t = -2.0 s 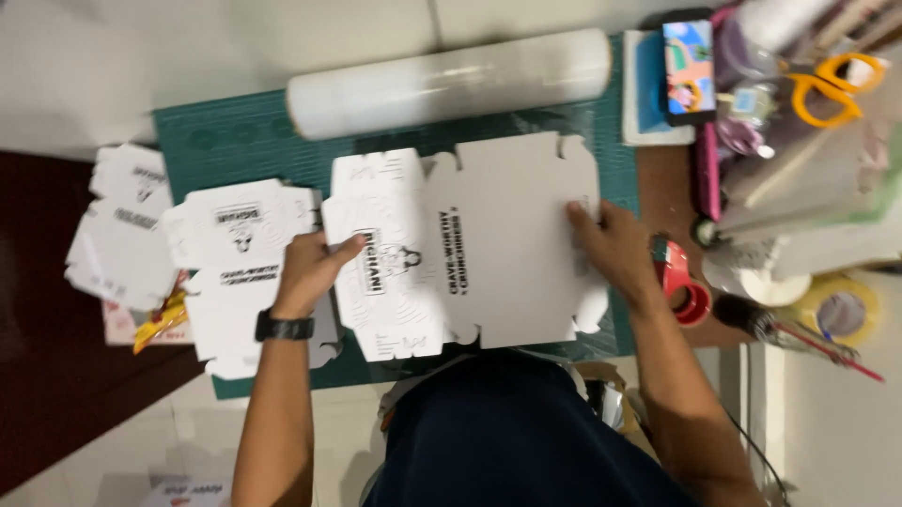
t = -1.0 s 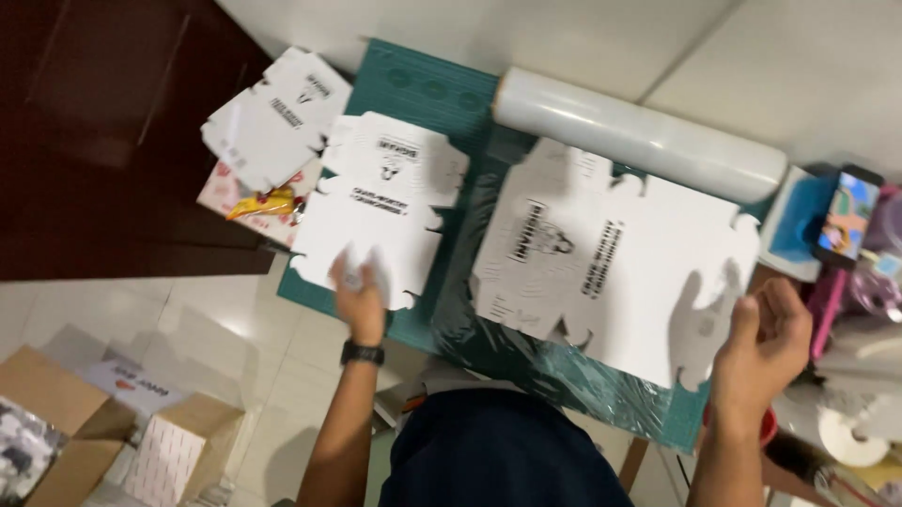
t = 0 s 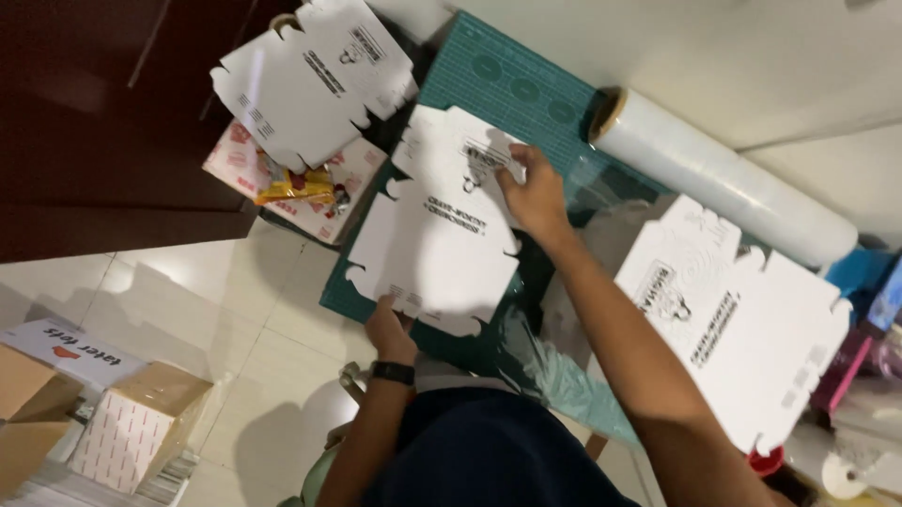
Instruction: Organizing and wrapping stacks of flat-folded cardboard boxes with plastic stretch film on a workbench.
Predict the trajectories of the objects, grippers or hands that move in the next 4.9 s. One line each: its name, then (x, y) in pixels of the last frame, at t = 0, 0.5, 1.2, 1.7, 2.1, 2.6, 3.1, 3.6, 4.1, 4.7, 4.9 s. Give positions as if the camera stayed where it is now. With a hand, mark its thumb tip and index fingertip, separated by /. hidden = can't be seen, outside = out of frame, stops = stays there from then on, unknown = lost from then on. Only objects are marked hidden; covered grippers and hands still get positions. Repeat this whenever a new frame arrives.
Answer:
stack of flat white printed boxes: (448, 221) (451, 225) (451, 229) (396, 363) (677, 417) (753, 380) (752, 345) (744, 338) (730, 338) (729, 337) (714, 334)
left hand: (393, 291)/(399, 298) (399, 290)/(401, 297) (397, 298)/(397, 303) (376, 356)/(378, 351) unknown
right hand: (498, 170)/(512, 152) (459, 120)/(491, 127) (455, 159)/(485, 137) (473, 403)/(523, 376) (778, 473)/(781, 414) (898, 415)/(852, 397) outside/(841, 367) (886, 372)/(832, 364) (857, 363)/(819, 365) (844, 361)/(815, 366) (845, 365)/(815, 366)

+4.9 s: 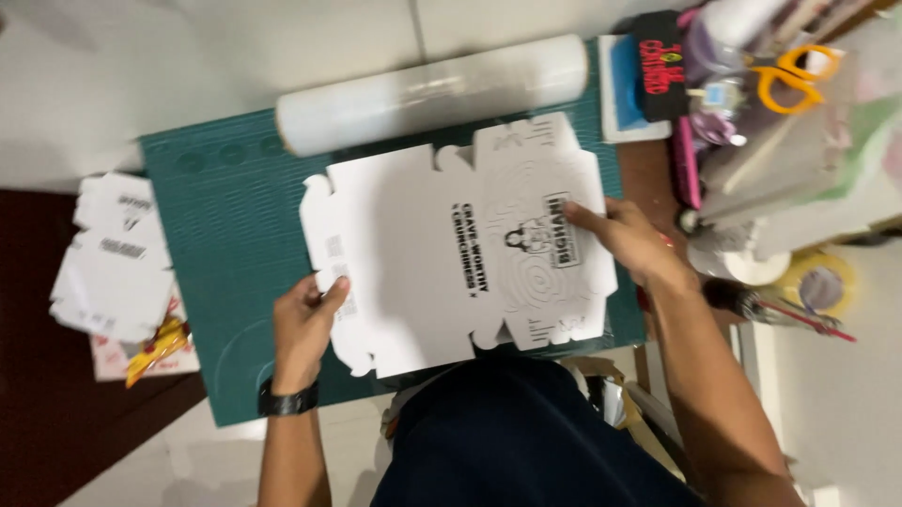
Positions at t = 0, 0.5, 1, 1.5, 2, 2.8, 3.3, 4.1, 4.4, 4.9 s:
stack of flat white printed boxes: (459, 251) (454, 256) (453, 254) (471, 247) (456, 255) (441, 261) (440, 260) (449, 252) (455, 247) (459, 247)
left hand: (346, 281)/(335, 277) (347, 281)/(329, 283) (341, 287)/(337, 302) (356, 275)/(322, 315) (347, 288)/(341, 326) (337, 287)/(325, 329) (338, 287)/(318, 331) (339, 286)/(340, 300) (305, 279)/(322, 302) (304, 251)/(347, 244)
right hand: (554, 207)/(564, 213) (588, 202)/(612, 202) (567, 230)/(581, 227) (571, 225)/(590, 239) (647, 137)/(684, 105) (637, 146)/(667, 109) (634, 144)/(658, 110) (612, 201)/(592, 185) (584, 203)/(582, 202) (602, 194)/(571, 198)

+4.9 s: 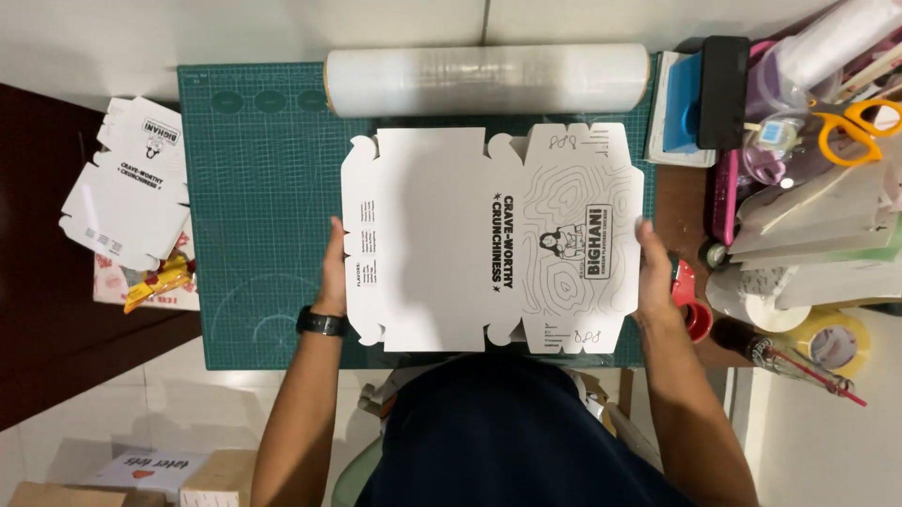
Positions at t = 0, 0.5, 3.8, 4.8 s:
stack of flat white printed boxes: (492, 239) (494, 241) hidden (422, 343)
stack of flat white printed boxes: (133, 183) (133, 183) (430, 264) (476, 299)
left hand: (337, 214)/(379, 215) (337, 218)/(381, 219) (317, 404)/(327, 419) (318, 317)/(300, 293)
right hand: (648, 214)/(611, 212) (660, 219)/(607, 212) (480, 462)/(503, 383) (646, 359)/(635, 268)

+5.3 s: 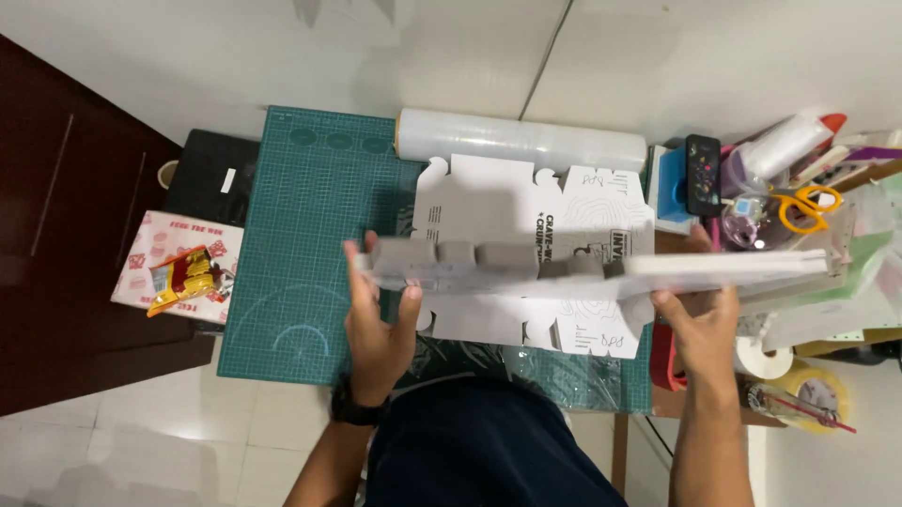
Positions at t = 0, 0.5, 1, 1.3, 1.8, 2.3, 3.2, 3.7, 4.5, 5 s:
stack of flat white printed boxes: (564, 268) (564, 203) (533, 247) (533, 247) (538, 245) (523, 252) (539, 248) (536, 250) (536, 248) (528, 249)
left hand: (416, 287)/(352, 242) (443, 225)/(410, 193) (444, 249)/(419, 241) (405, 240)/(392, 234) (433, 254)/(411, 236) (431, 257)/(414, 241) (404, 202)/(438, 181) (406, 230)/(414, 209) (409, 277)/(415, 252) (424, 221)/(414, 220)
right hand: (652, 287)/(708, 231) (654, 229)/(700, 212) (620, 252)/(644, 250) (620, 254)/(645, 252) (623, 253)/(648, 252) (633, 264)/(668, 252) (628, 272)/(649, 299) (623, 274)/(644, 299) (635, 285)/(637, 298) (634, 229)/(648, 229)

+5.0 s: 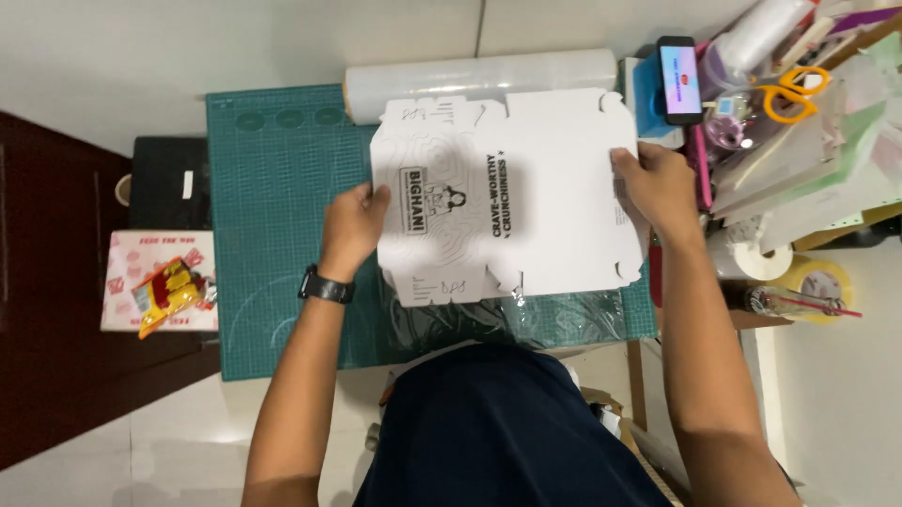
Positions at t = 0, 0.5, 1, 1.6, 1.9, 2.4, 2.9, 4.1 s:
stack of flat white printed boxes: (507, 197) (504, 210) (505, 215) (505, 221) (511, 218) (509, 210) (501, 212) (501, 212)
clear plastic stretch film: (507, 321) (507, 321) (507, 321) (507, 321) (507, 321) (507, 321) (507, 321) (516, 342)
left hand: (391, 190)/(382, 190) (404, 192)/(381, 174) (357, 102)/(384, 86) (359, 103)/(399, 97) (350, 101)/(385, 89) (353, 171)/(371, 140) (335, 276)/(340, 267) (426, 395)/(418, 391)
right hand: (612, 154)/(626, 152) (604, 150)/(632, 144) (604, 92)/(602, 79) (607, 94)/(601, 92) (614, 91)/(617, 80) (664, 140)/(625, 128) (673, 230)/(651, 221) (582, 379)/(580, 369)

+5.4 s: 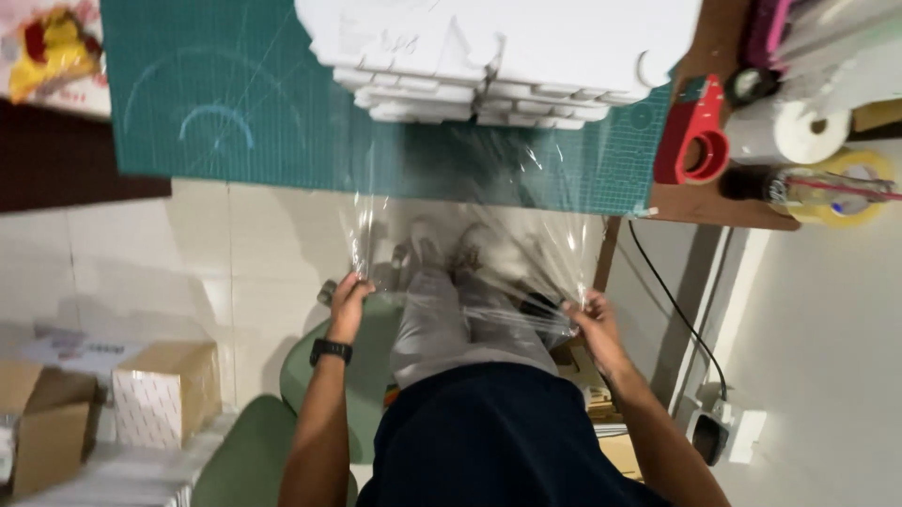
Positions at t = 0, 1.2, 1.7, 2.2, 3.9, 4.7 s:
clear plastic stretch film: (476, 232) (460, 326) (468, 321) (448, 337) hidden hidden
left hand: (369, 284)/(369, 279) (359, 279)/(369, 294) (375, 347)/(377, 345) (330, 370)/(340, 381) outside outside
right hand: (561, 300)/(574, 296) (578, 343)/(578, 355) (582, 367)/(578, 385) (578, 363)/(576, 386) unknown

